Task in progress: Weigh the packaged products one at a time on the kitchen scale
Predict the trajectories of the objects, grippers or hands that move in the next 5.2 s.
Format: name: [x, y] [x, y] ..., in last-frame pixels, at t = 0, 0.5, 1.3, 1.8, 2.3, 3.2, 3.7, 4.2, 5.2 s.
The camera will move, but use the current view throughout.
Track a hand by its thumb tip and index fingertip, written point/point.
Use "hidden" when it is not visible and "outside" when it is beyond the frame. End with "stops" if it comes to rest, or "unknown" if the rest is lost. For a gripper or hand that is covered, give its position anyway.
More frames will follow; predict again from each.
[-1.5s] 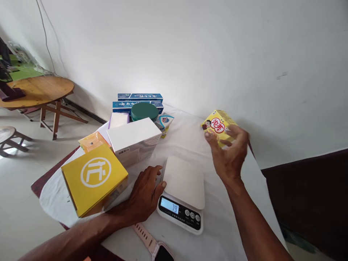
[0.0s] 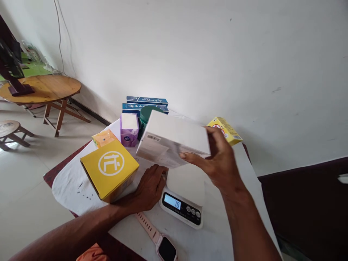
white carton with dark lettering: [174, 141] [214, 167] [216, 169] hidden hidden [244, 133] stops
large yellow WATER box: [110, 170] [110, 170] [110, 170] [110, 170] [110, 170] [110, 170] [110, 167] [191, 165] [219, 174]
left hand: [163, 177]/[174, 174] [161, 176]/[168, 174] [160, 173]/[165, 170] [162, 176]/[166, 171] [163, 175]/[168, 170] unknown
right hand: [179, 155]/[195, 131] [219, 181]/[243, 164] [219, 187]/[227, 167] unknown

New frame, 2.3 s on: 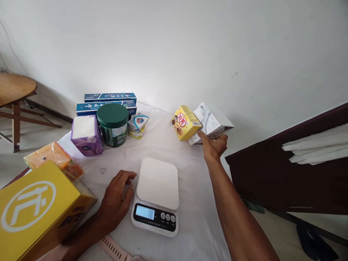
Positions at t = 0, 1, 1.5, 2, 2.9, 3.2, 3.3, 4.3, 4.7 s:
large yellow WATER box: [38, 214] [38, 214] [41, 204] [135, 189] [185, 174] [185, 173] [187, 174] [193, 174] [186, 175]

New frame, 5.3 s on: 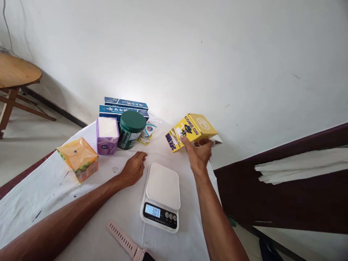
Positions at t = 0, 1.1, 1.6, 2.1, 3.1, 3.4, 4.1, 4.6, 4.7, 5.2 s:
large yellow WATER box: [191, 132] [179, 131] stops
orange tissue pack: [79, 159] [79, 159] [79, 157] [174, 175] [180, 182] [180, 182] [180, 182] [182, 182] [181, 183] [205, 189]
right hand: [183, 138]/[200, 137] [66, 193]/[95, 151] [70, 172]/[90, 150] [167, 188]/[188, 171] unknown

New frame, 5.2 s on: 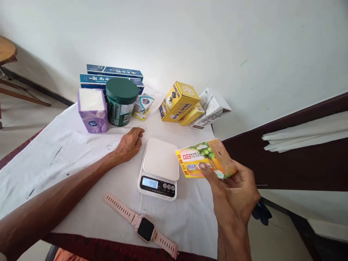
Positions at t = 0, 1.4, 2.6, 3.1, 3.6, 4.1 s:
orange tissue pack: [206, 159] [207, 129] stops
purple tissue pack: [93, 110] [93, 110] [175, 139] [181, 150] stops
right hand: [200, 164]/[222, 158] [185, 114]/[208, 103] [166, 155]/[201, 126] [175, 164]/[202, 142] [211, 173]/[213, 152] [171, 164]/[200, 147]

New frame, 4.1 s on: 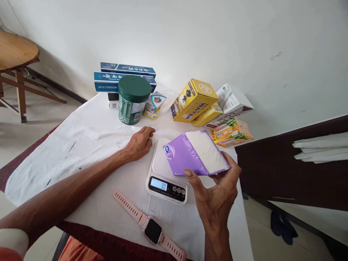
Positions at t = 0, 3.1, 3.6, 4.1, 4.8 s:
purple tissue pack: [196, 154] [219, 124] stops
green lidded canister: [133, 99] [200, 154] [203, 153] [205, 153] [201, 151]
right hand: [184, 167]/[218, 150] [190, 164]/[222, 146] [235, 175]/[215, 167] [233, 180]/[220, 169] [188, 153]/[235, 140]

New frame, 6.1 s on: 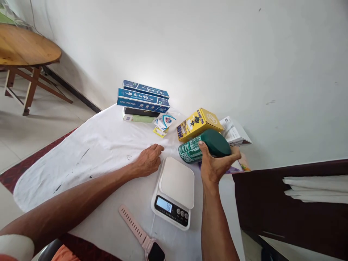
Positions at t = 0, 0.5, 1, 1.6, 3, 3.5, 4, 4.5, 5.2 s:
white and blue soap box: [165, 121] [168, 120] [167, 120] [186, 167] [186, 182] [186, 181] [243, 146] [225, 139] [225, 139]
white and yellow soap box: [160, 131] [160, 131] [160, 131] [160, 131] [160, 131] [160, 131] [160, 131] [160, 131] [161, 124]
right hand: [200, 142]/[232, 144] [157, 120]/[178, 116] [164, 118]/[171, 117] [183, 176]/[196, 159] [207, 194]/[209, 186] [182, 189]/[197, 178] [234, 152]/[259, 148] unknown

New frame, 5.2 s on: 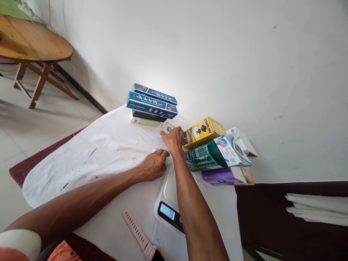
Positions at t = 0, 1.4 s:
white and yellow soap box: [167, 129] [193, 195]
right hand: [163, 130]/[172, 127] [234, 215]/[237, 206]

